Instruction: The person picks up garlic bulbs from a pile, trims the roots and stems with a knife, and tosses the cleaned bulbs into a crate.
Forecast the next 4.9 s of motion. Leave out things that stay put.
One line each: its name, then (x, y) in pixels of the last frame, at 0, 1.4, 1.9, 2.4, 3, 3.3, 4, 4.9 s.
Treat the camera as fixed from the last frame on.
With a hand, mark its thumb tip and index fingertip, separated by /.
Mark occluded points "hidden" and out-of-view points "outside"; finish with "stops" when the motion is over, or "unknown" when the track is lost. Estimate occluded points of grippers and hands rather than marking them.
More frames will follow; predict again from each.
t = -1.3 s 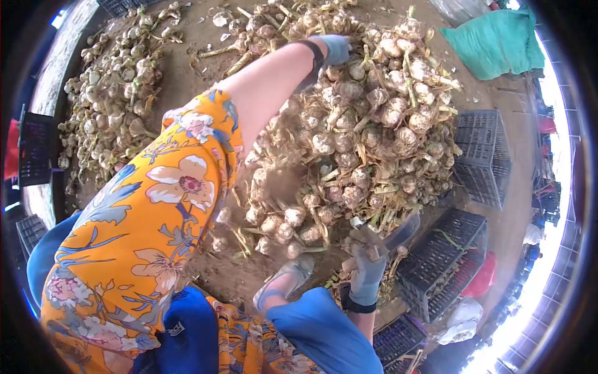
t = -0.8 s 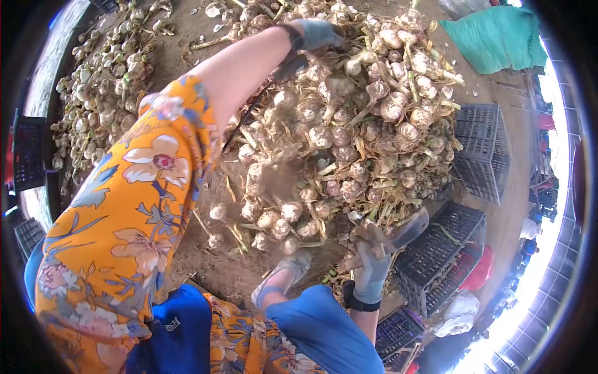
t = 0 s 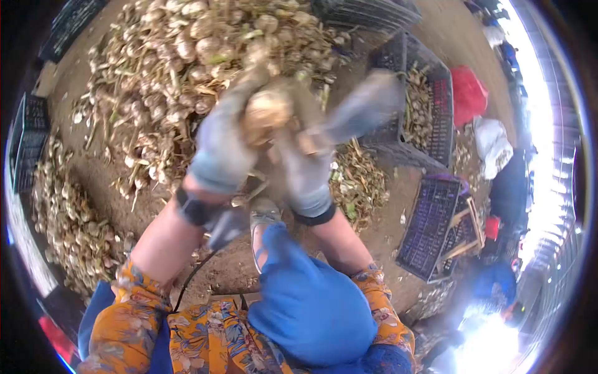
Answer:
knife with wooden handle: (341, 122) (344, 112) (335, 107) (265, 125) (452, 124) (331, 128) (452, 112) (268, 125)
dusty garlic bulb: hidden hidden (140, 67) (193, 100) hidden hidden hidden hidden
dusty garlic bulb: hidden hidden hidden hidden (136, 98) (157, 129) hidden hidden
left hand: (271, 111)/(263, 71) (125, 103)/(126, 95) (143, 73)/(141, 65) (202, 143)/(197, 121) (157, 114)/(149, 100) (163, 131)/(148, 114) (168, 94)/(161, 95) (177, 124)/(173, 121)
right hand: (284, 132)/(292, 114) (310, 117)/(322, 103) (302, 117)/(314, 99) (231, 149)/(240, 120) (436, 118)/(444, 105) (288, 138)/(295, 104) (425, 107)/(434, 97) (246, 147)/(244, 129)

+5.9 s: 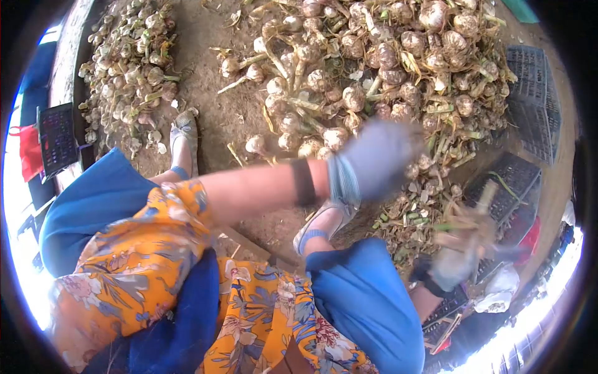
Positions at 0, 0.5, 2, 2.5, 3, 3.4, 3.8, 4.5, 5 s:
knife with wooden handle: (495, 252) (473, 170) (399, 152) (407, 162) (417, 164) (419, 164) (420, 164) (501, 265) (501, 230)
dusty garlic bulb: hidden hidden hidden hidden hidden hidden (358, 34) (491, 242) hidden
left hand: (398, 179)/(426, 147) (315, 165)/(333, 140) (334, 18)/(326, 11) (304, 26)/(300, 20) (341, 38)/(343, 29) (335, 65)/(332, 58) (341, 41)/(351, 37) (479, 247)/(498, 207) (329, 47)/(337, 39)
right hand: (480, 237)/(484, 214) (439, 170)/(450, 150) (370, 167)/(375, 147) (372, 174)/(377, 151) (380, 172)/(385, 151) (382, 173)/(387, 152) (385, 170)/(388, 152) (482, 235)/(491, 222) (491, 215)/(504, 207)

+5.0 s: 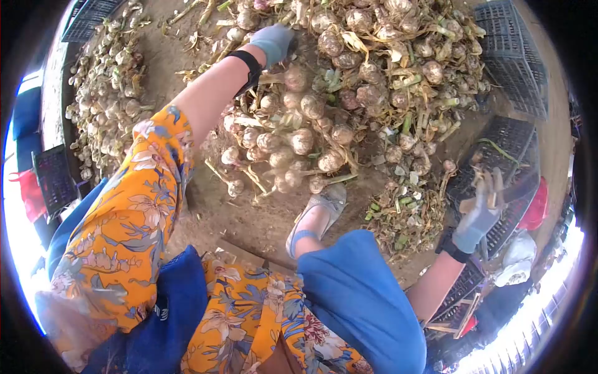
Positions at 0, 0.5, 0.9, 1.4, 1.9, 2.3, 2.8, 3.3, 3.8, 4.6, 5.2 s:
knife with wooden handle: (500, 197) (466, 176) (415, 164) (526, 255) (463, 173) (425, 146) (478, 179) (495, 192) (411, 149) (337, 119) (381, 131)
garlic bulb with roots: hidden hidden hidden hidden hidden hidden hidden hidden hidden (304, 111) (330, 153)
dusty garlic bulb: hidden hidden hidden hidden hidden (346, 10) (441, 160) hidden hidden hidden hidden
garlic bulb with pale stem: hidden hidden hidden hidden hidden hidden hidden (277, 12) (380, 147) hidden hidden
left hand: (281, 47)/(288, 38) (282, 59)/(293, 56) (296, 79)/(303, 66) (394, 66)/(407, 36) (312, 50)/(308, 38) (349, 17)/outside (335, 99)/(357, 72) outside (345, 112)/(356, 114) (308, 112)/(310, 106) (333, 169)/(340, 144)
right hand: (485, 183)/(499, 172) (435, 166)/(445, 149) (381, 169)/(386, 139) (518, 233)/(523, 224) (427, 161)/(432, 140) (378, 148)/(385, 126) (448, 172)/(447, 145) (475, 174)/(481, 161) (374, 158)/(384, 137) (353, 155)/(364, 139) (350, 164)/(353, 151)

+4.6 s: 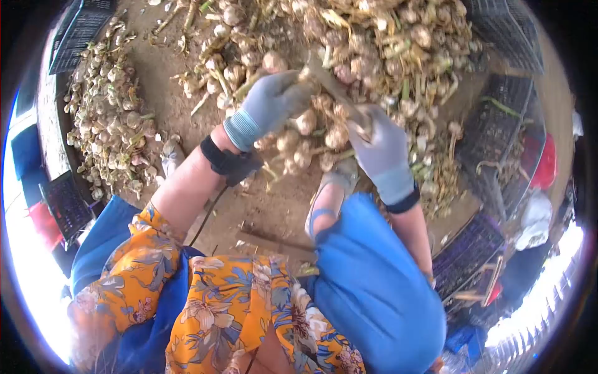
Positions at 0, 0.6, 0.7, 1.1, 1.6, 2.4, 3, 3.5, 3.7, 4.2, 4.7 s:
knife with wooden handle: (335, 91) (378, 95) (396, 93) (374, 122) (314, 124) (303, 130) (368, 119) (327, 122) (293, 117) (392, 105) (309, 137)
garlic bulb with roots: (301, 89) (333, 124) (337, 124) (329, 107) (311, 116) (292, 127) (89, 131) hidden hidden hidden hidden
garlic bulb with pale stem: hidden hidden hidden hidden hidden hidden hidden (218, 110) (283, 138) (329, 125) (316, 118)
left hand: (305, 88)/(306, 83) (338, 139)/(341, 115) (346, 145)/(348, 109) (344, 138)/(337, 98) (326, 151)/(323, 115) (312, 156)/(306, 132) (123, 115)/(120, 104) (222, 103)/(228, 102) (285, 130)/(294, 129) (337, 155)/(344, 113) (327, 149)/(343, 121)
right hand: (356, 123)/(364, 107) (354, 131)/(355, 118) (361, 122)/(356, 113) (361, 131)/(364, 124) (343, 149)/(348, 129) (334, 146)/(339, 135) (358, 133)/(361, 130) (328, 137)/(334, 134) (317, 142)/(319, 127) (358, 126)/(347, 120) (345, 155)/(349, 139)

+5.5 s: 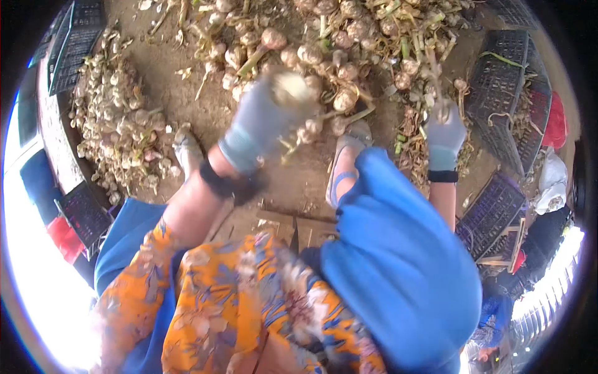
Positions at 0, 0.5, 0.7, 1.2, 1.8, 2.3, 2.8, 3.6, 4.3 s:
knife with wooden handle: (437, 89) (393, 74) (366, 78) (284, 98) (347, 94) (370, 77) (398, 50) (411, 83) (351, 79)
pinkish garlic bulb with green stem: (273, 38) (273, 38) (273, 38) (273, 38) (273, 38) (273, 38) (273, 38) (273, 38) (273, 55)
garlic bulb with long stem: hidden (212, 59) (212, 59) (290, 79) (312, 100) (288, 62) (326, 96) hidden hidden
left hand: (302, 109)/(292, 80) (219, 70)/(203, 64) (224, 67)/(217, 55) (297, 109)/(281, 59) (333, 123)/(318, 86) (295, 68)/(301, 52) (327, 89)/(334, 90) (184, 75)/(181, 67) (273, 71)/(259, 42)
right hand: (429, 110)/(431, 110) (385, 91)/(384, 87) (364, 98)/(365, 90) (318, 104)/(321, 92) (358, 106)/(360, 95) (345, 104)/(334, 99) (363, 74)/(357, 71) (393, 106)/(392, 107) (352, 98)/(353, 94)

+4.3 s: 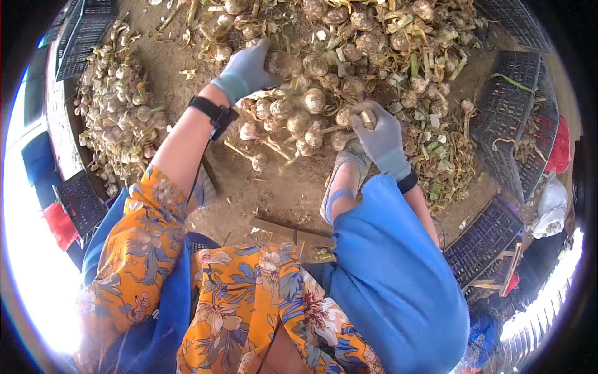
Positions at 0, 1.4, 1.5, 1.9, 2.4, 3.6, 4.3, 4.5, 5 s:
knife with wooden handle: (355, 95) (310, 101) (388, 82) (386, 87) (297, 84) (399, 80) (330, 78) (286, 94) (407, 84)
pinkish garlic bulb with green stem: (278, 64) (293, 111) (257, 120) hidden hidden hidden hidden hidden hidden
garlic bulb with green stem: hidden hidden hidden (237, 62) (256, 70) (206, 117) hidden hidden hidden
garlic bulb with roots: hidden hidden hidden hidden hidden hidden (280, 54) (284, 74) (300, 106)
left hand: (277, 80)/(265, 49) (294, 133)/(298, 127) (256, 142)/(258, 135) (243, 68)/(223, 64) (264, 94)/(261, 48) (204, 139)/(202, 130) (292, 69)/(281, 39) (296, 103)/(296, 62) (317, 128)/(311, 84)
right hand: (353, 116)/(355, 111) (346, 105)/(347, 99) (394, 100)/(397, 99) (384, 104)/(389, 98) (332, 101)/(336, 90) (401, 95)/(408, 92) (351, 102)/(357, 93) (329, 107)/(331, 92) (393, 95)/(397, 92)

